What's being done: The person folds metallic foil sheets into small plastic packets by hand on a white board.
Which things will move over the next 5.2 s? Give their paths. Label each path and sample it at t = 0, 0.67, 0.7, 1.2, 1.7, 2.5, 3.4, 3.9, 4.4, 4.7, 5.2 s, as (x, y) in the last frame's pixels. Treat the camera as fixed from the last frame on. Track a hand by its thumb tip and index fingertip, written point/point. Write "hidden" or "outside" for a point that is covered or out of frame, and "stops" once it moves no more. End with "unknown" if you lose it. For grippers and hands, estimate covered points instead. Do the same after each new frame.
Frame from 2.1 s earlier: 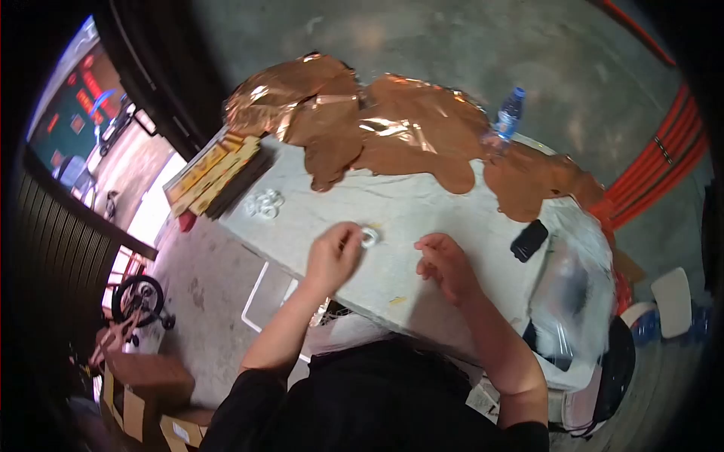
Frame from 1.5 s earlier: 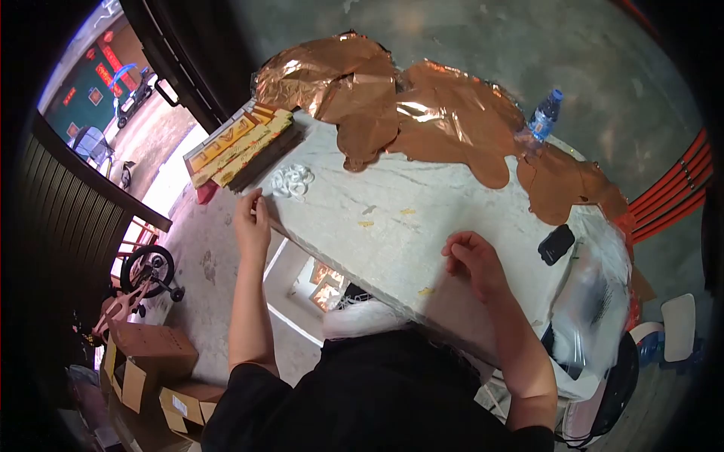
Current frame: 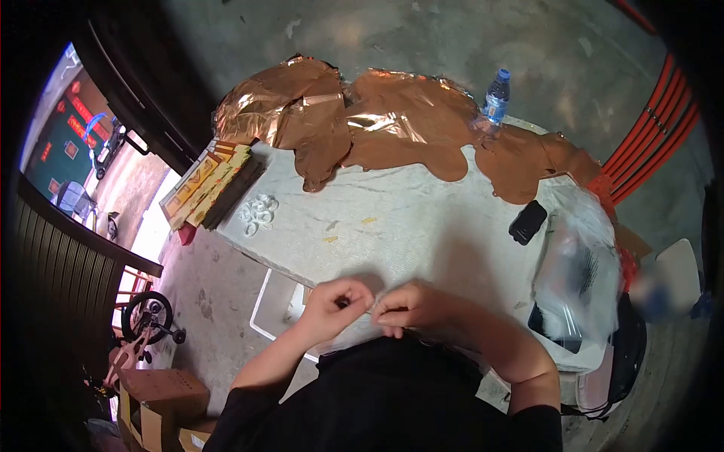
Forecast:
white string: (371, 312) (406, 233) (400, 228) (324, 250) (383, 271) (399, 267) (406, 259) (412, 256) (457, 218) (436, 231) (425, 241)
left hand: (367, 301)/(365, 301) (271, 249)/(277, 253) (243, 239)/(249, 246) (155, 220)/(160, 212) (360, 269)/(365, 263) (390, 274)/(395, 269) (402, 280)/(401, 284) (392, 253)/(395, 264) (357, 242)/(362, 229) (424, 243)/(433, 229) (412, 257)/(414, 265)
right hand: (383, 319)/(382, 322) (575, 211)/(567, 219) (580, 215)/(570, 223) (575, 270)/(568, 271) (409, 279)/(403, 273) (407, 263)/(404, 281) (414, 256)/(408, 266) (419, 260)/(412, 270) (466, 212)/(450, 223) (446, 225)/(436, 235) (425, 244)/(414, 249)

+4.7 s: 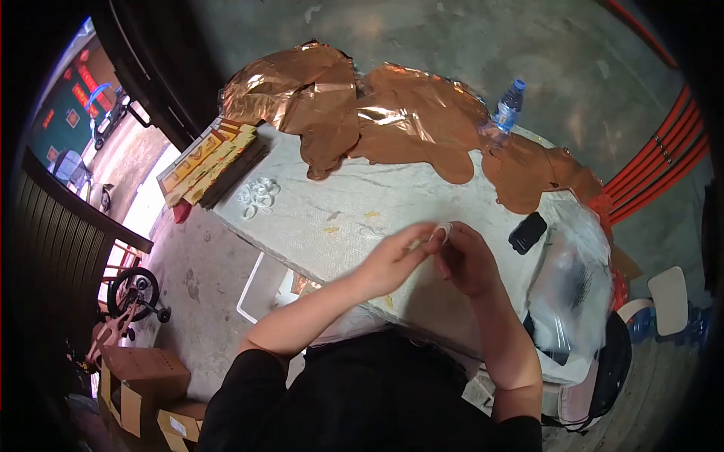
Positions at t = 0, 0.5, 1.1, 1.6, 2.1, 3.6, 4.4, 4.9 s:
white string: (442, 232) (431, 241) (421, 236) (418, 238) (408, 247) (267, 177) hidden hidden
left hand: (430, 243)/(439, 230) (417, 256)/(416, 264) (393, 230)/(401, 234) (400, 232)/(419, 232) (409, 253)/(412, 246) (268, 182)/(261, 171) (346, 299)/(347, 294) (350, 298)/(354, 287)
right hand: (453, 228)/(441, 236) (431, 244)/(420, 248) (429, 245)/(416, 237) (426, 244)/(413, 242) (415, 260)/(401, 261) (410, 257)/(403, 257) (407, 259)/(400, 260) (408, 262)/(398, 262)

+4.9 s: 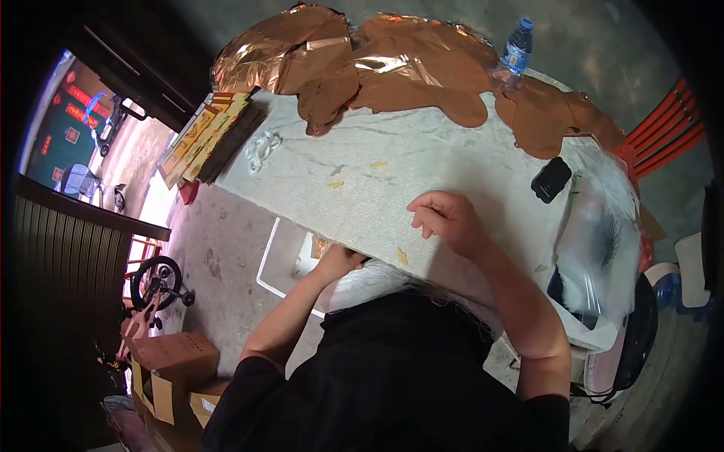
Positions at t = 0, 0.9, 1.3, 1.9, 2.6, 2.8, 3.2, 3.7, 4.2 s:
white string: hidden (357, 246) (426, 235) (337, 164) (374, 193) (414, 231) (423, 235) (433, 228) (445, 218)
left hand: (365, 257)/(369, 245) (342, 253)/(345, 249) (412, 245)/(454, 272) (147, 169)/(154, 179) (262, 174)/(270, 175) (404, 244)/(413, 230) (423, 247)/(425, 228) (415, 220)/(417, 219) (432, 236)/(431, 238)
right hand: (420, 213)/(410, 213) (383, 242)/(374, 234) (466, 139)/(449, 141) (660, 206)/(652, 200) (535, 208)/(525, 204) (419, 241)/(423, 239) (427, 233)/(429, 244) (443, 225)/(438, 239) (451, 220)/(440, 225)

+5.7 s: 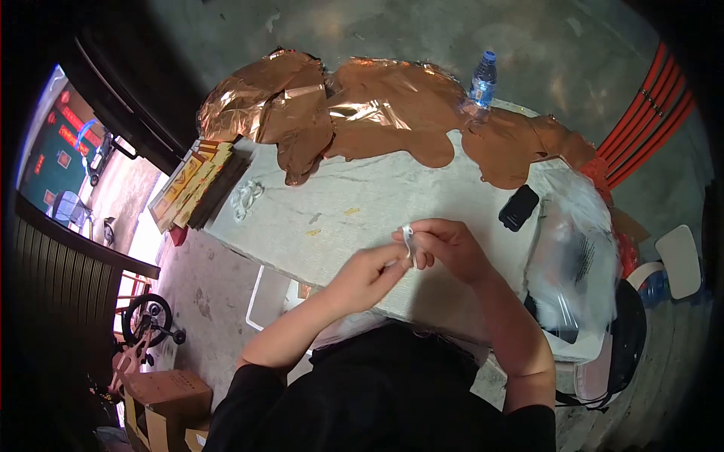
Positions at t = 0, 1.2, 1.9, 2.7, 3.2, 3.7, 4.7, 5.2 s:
white string: hidden hidden hidden hidden hidden (348, 308) (319, 218) (313, 272)
left hand: (403, 264)/(402, 264) (401, 253)/(400, 257) (395, 239)/(397, 241) (223, 230)/(223, 226) (336, 296)/(338, 291) (344, 314)/(345, 309) (155, 229)/(159, 233) (144, 246)/(144, 236)
right hand: (421, 236)/(408, 238) (416, 237)/(411, 243) (409, 246)/(400, 248) (407, 243)/(398, 243) (407, 244)/(397, 245) (402, 253)/(392, 252) (559, 193)/(543, 190) (515, 284)/(517, 280)

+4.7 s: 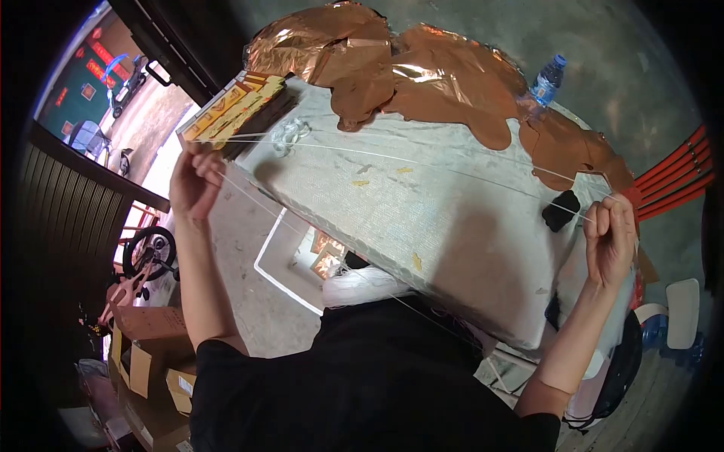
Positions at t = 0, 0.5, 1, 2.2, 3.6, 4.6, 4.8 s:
white string: (407, 160) (366, 222) (365, 185) (432, 233) (472, 232) (485, 213) (474, 236)
left hand: (186, 147)/(191, 153) (165, 170)/(167, 161) (171, 164)/(172, 164) (414, 247)/(421, 228) (456, 238)/(452, 242) (474, 241)/(474, 244) (461, 217)/(462, 225)
right hand: (619, 205)/(606, 198) (561, 279)/(564, 276) (586, 245)/(592, 244) (450, 251)/(446, 240) (473, 233)/(462, 234) (488, 218)/(475, 222) (482, 246)/(469, 246)

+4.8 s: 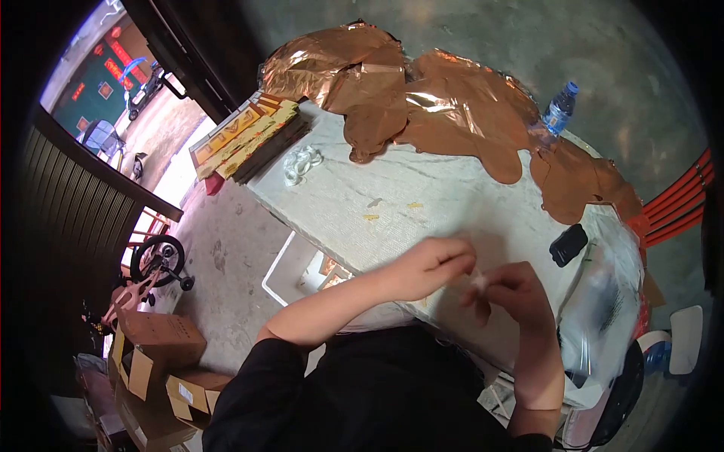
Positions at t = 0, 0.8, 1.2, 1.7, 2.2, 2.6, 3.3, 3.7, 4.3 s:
white string: (478, 279) (472, 242) (464, 251) (463, 264) (315, 164) hidden hidden hidden hidden
white string: hidden hidden hidden hidden hidden hidden hidden (380, 304) (421, 289)
left hand: (467, 260)/(468, 267) (462, 261)/(463, 270) (458, 262)/(453, 261) (459, 263)/(459, 261) (323, 170)/(317, 168) (307, 205)/(304, 207) (389, 299)/(389, 291) (382, 304)/(384, 300) (410, 285)/(413, 282)
right hand: (486, 291)/(473, 290) (475, 271)/(464, 238) (468, 268)/(463, 251) (467, 270)/(458, 274) (476, 249)/(470, 244) (467, 255)/(460, 252) (466, 257)/(460, 256) (464, 261)/(456, 259) (428, 302)/(424, 298)

